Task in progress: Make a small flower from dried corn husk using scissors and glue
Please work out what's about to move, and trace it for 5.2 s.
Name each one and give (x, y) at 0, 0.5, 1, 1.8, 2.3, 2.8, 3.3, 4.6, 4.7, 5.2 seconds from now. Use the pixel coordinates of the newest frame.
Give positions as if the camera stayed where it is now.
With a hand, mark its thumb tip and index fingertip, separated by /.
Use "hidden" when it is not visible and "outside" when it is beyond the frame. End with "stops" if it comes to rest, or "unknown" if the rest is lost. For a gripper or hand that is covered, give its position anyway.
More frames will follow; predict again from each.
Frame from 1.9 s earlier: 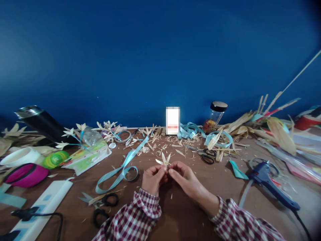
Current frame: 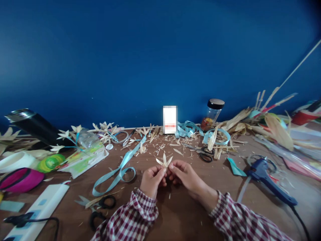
left hand: (167, 167)/(166, 173) (169, 170)/(167, 175) (170, 171)/(169, 175) (172, 172)/(170, 175) (171, 171)/(169, 176) (170, 170)/(169, 174) (168, 173)/(169, 175) (171, 170)/(171, 174) stops

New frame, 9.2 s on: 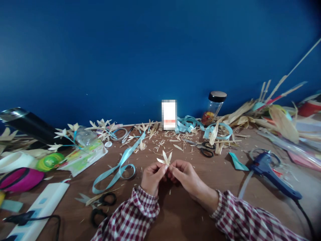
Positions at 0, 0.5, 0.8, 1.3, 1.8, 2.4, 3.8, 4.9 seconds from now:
right hand: (169, 167)/(171, 174) (168, 165)/(170, 173) (167, 166)/(169, 175) (171, 167)/(170, 164) (176, 166)/(170, 165) (175, 167)/(170, 166) (174, 171)/(170, 170) (171, 172)/(167, 172)

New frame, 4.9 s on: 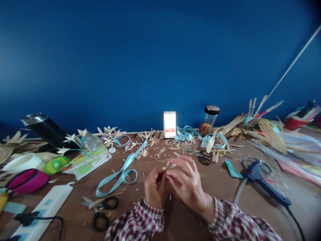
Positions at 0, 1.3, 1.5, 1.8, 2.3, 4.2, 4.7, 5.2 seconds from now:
blue hot glue gun: (259, 177) (285, 164) (271, 164) (216, 174) (199, 174) hidden hidden hidden
right hand: (172, 175)/(168, 174) (291, 181)/(288, 172) (278, 177)/(267, 181) (226, 183)/(220, 196) (207, 181)/(203, 188) unknown

